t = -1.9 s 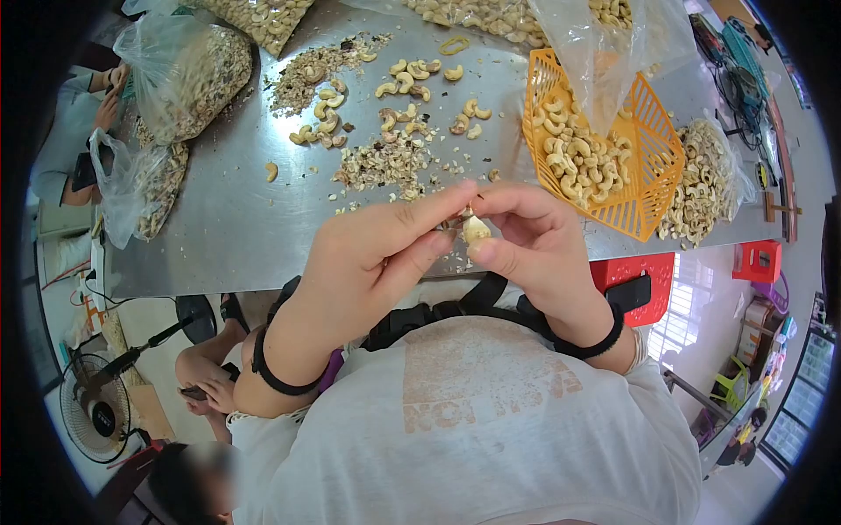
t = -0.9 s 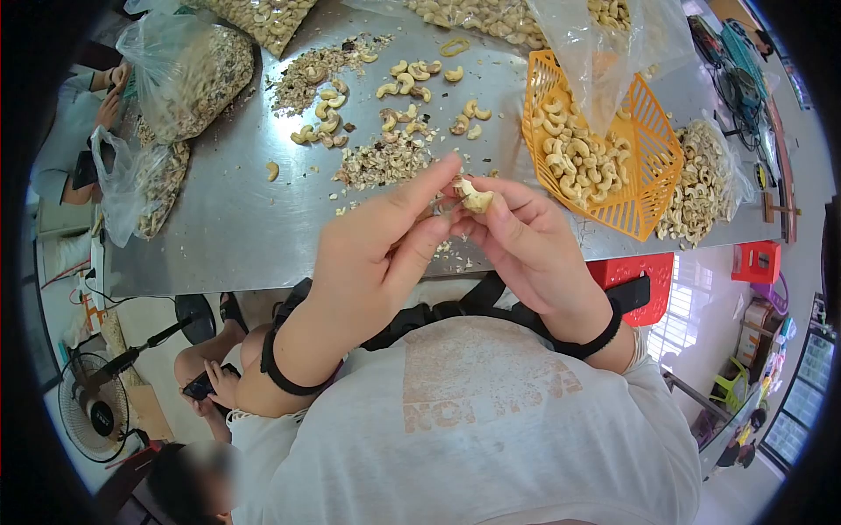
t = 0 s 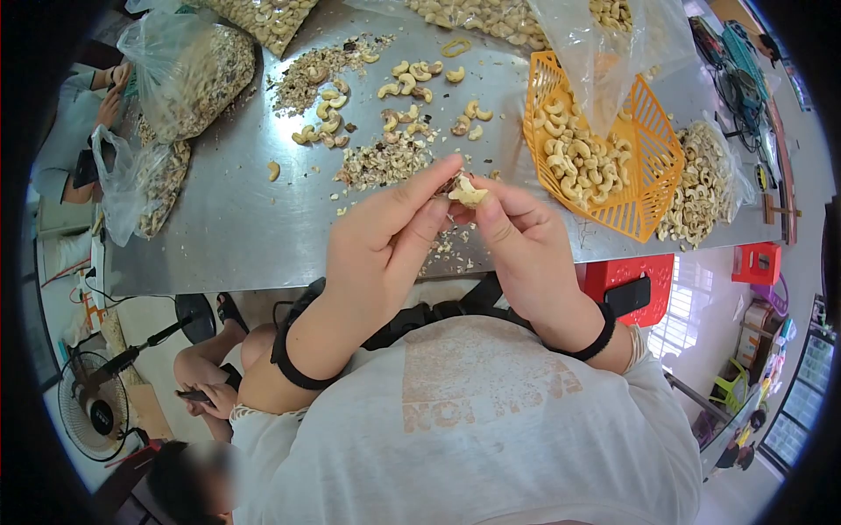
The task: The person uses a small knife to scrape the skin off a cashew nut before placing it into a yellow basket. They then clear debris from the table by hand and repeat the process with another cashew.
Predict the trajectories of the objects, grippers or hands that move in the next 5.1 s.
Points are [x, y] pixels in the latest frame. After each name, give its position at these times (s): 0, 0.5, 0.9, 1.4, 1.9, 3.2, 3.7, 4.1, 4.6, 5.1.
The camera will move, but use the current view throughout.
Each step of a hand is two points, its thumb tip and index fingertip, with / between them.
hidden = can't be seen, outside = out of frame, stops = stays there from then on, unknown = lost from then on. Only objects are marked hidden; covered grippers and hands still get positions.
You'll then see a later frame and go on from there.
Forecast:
small wooden-handled knife: [442, 194] hidden hidden hidden [437, 200] [452, 234] [456, 245] [460, 246] [455, 234] [451, 231]
pale cashew nut: [468, 193] [469, 195] [470, 190] [470, 199] [465, 196] [474, 222] [484, 223] [485, 224] [480, 224] [477, 230]
left hand: [440, 215]/[449, 163] [441, 212]/[458, 163] [434, 204]/[439, 157] [440, 213]/[461, 170] [436, 217]/[452, 168] [449, 251]/[468, 193] [452, 263]/[476, 196] [455, 262]/[485, 199] [449, 249]/[473, 201] [447, 246]/[467, 198]
right hand: [483, 202]/[452, 177] [485, 207]/[454, 182] [492, 196]/[452, 180] [485, 214]/[460, 187] [490, 200]/[460, 185] [494, 194]/[471, 207] [499, 183]/[475, 205] [501, 182]/[483, 206] [497, 186]/[476, 205] [498, 193]/[476, 207]

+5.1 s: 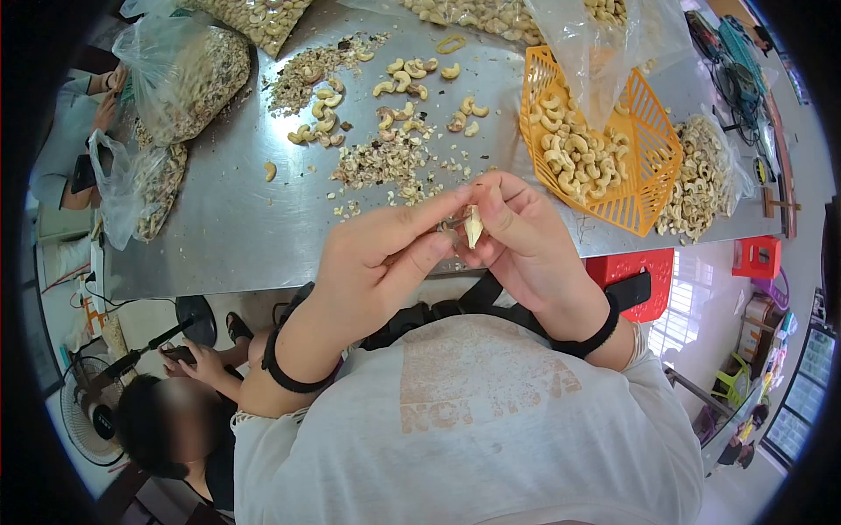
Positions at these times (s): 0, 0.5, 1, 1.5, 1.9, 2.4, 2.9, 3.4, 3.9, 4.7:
small wooden-handled knife: [447, 227] [446, 231] [446, 235] [444, 225] [421, 231] [425, 212] [431, 245] [430, 247] [433, 262] [443, 256]
pale cashew nut: [473, 226] [475, 228] [473, 231] [467, 229] [467, 213] [460, 209] [451, 228] [455, 237] [464, 249] [463, 248]
left hand: [443, 243]/[462, 194] [446, 244]/[476, 200] [441, 255]/[464, 202] [434, 233]/[460, 200] [449, 238]/[443, 220] [435, 226]/[436, 189] [429, 261]/[434, 204] [423, 256]/[434, 221] [432, 273]/[440, 229] [433, 271]/[444, 233]
right hand: [494, 187]/[471, 202] [499, 195]/[482, 198] [486, 201]/[476, 200] [484, 207]/[477, 195] [479, 193]/[480, 189] [473, 206]/[470, 195] [463, 235]/[460, 216] [476, 227]/[461, 233] [482, 239]/[463, 242] [473, 256]/[472, 238]

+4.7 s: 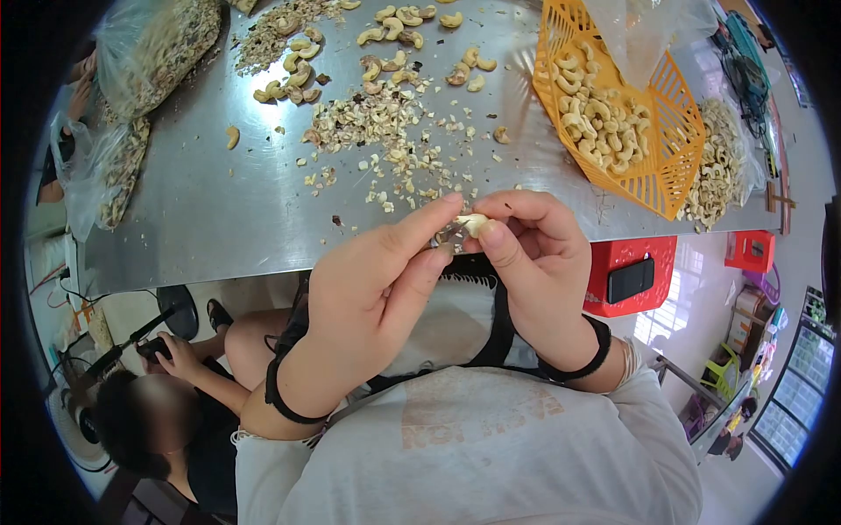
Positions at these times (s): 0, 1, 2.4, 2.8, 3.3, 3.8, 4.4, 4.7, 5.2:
small wooden-handled knife: [445, 235] [325, 189] [345, 50] [406, 210] [441, 226] [456, 239] [448, 227] [451, 240] [448, 242]
cashew nut with patches of skin: hidden hidden hidden [456, 221] [480, 214] [484, 210] [476, 217] [478, 221] [477, 231]
left hand: [430, 255]/[447, 203] [311, 180]/[326, 136] [371, 60]/[359, 45] [439, 231]/[433, 204] [448, 243]/[458, 200] [447, 253]/[469, 188] [441, 243]/[470, 190] [443, 258]/[474, 200] [444, 255]/[475, 198]
right hand: [488, 235]/[487, 211] [648, 176]/[662, 159] [505, 249]/[505, 236] [479, 229]/[458, 211] [505, 205]/[476, 209] [514, 194]/[480, 209] [504, 197]/[477, 217] [505, 198]/[478, 220] [500, 203]/[475, 226]

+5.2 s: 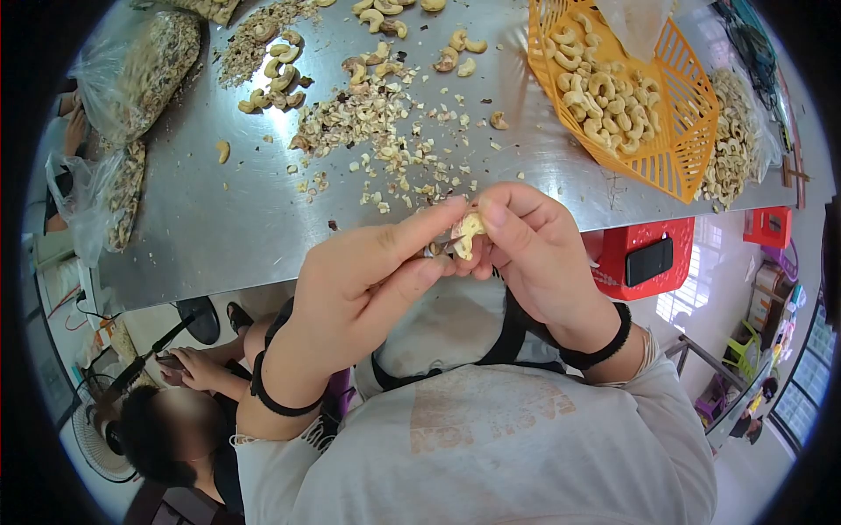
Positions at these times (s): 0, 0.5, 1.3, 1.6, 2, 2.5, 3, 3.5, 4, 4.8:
small wooden-handled knife: [435, 249] [440, 250] [435, 252] [431, 271] [428, 252] [416, 236] [425, 243] [430, 245] [417, 238] [425, 262]
cashew nut with patches of skin: [468, 234] [464, 246] [459, 258] [466, 256] [458, 258] [446, 227] [458, 224] [457, 226] [448, 233] [450, 248]
left hand: [434, 262]/[461, 200] [424, 271]/[454, 217] [425, 272]/[453, 218] [423, 287]/[446, 225] [428, 276]/[452, 220] [449, 263]/[449, 193] [428, 265]/[436, 191] [420, 264]/[443, 192] [416, 261]/[428, 192] [414, 279]/[435, 215]
right hand: [492, 202]/[466, 228] [486, 210]/[463, 234] [483, 220]/[455, 241] [493, 225]/[463, 241] [480, 229]/[455, 244] [467, 222]/[432, 213] [476, 222]/[442, 204] [475, 228]/[447, 198] [467, 233]/[440, 203] [472, 237]/[445, 220]

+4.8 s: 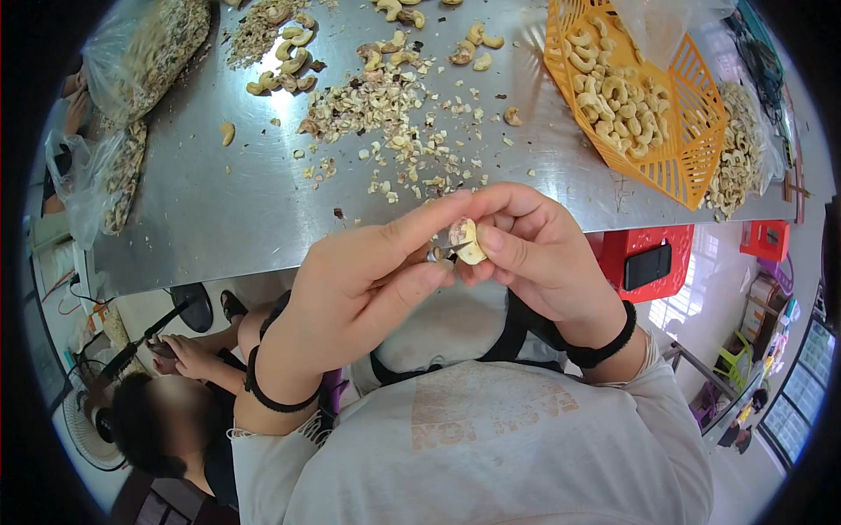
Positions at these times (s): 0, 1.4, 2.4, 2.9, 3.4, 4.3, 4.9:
small wooden-handled knife: [439, 253] hidden [443, 262] [433, 248] [402, 238] [459, 259] [456, 253]
cashew nut with patches of skin: [465, 240] [462, 232] [465, 254] [463, 246] [455, 237] [484, 226] [484, 219]
left hand: [426, 271]/[451, 206] [429, 248]/[462, 191] [429, 283]/[463, 224] [430, 265]/[451, 206] [433, 251]/[432, 218] [450, 281]/[467, 206] [448, 261]/[470, 199]
right hand: [489, 230]/[461, 211] [482, 245]/[464, 223] [469, 267]/[466, 251] [469, 262]/[467, 238] [461, 259]/[466, 229] [505, 221]/[510, 197] [503, 224]/[513, 200]

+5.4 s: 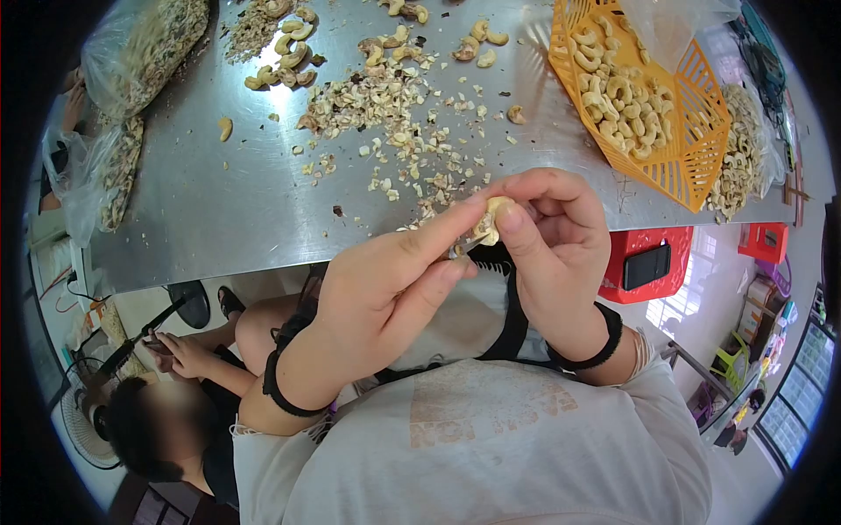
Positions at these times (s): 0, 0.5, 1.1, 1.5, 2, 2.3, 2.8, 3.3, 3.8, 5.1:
small wooden-handled knife: [457, 249] [453, 244] [447, 237] [445, 260] [443, 260] [442, 260] [440, 263] [439, 266] hidden [438, 227]
cashew nut with patches of skin: [490, 220] [481, 202] [475, 215] [475, 227] [472, 233] [472, 235] [472, 238] [471, 249] [473, 231] [481, 216]
left hand: [445, 265]/[469, 199] [449, 253]/[473, 201] [431, 253]/[455, 197] [438, 279]/[457, 200] [431, 270]/[464, 222] [432, 277]/[452, 201] [427, 254]/[464, 207] [423, 285]/[449, 197] [435, 260]/[465, 206] [433, 254]/[450, 190]
right hand: [506, 215]/[514, 186] [493, 202]/[492, 175] [480, 246]/[492, 176] [476, 264]/[476, 186] [471, 269]/[476, 191] [478, 277]/[473, 196] [474, 270]/[474, 191] [474, 289]/[471, 210] [472, 271]/[473, 196] [494, 256]/[498, 182]

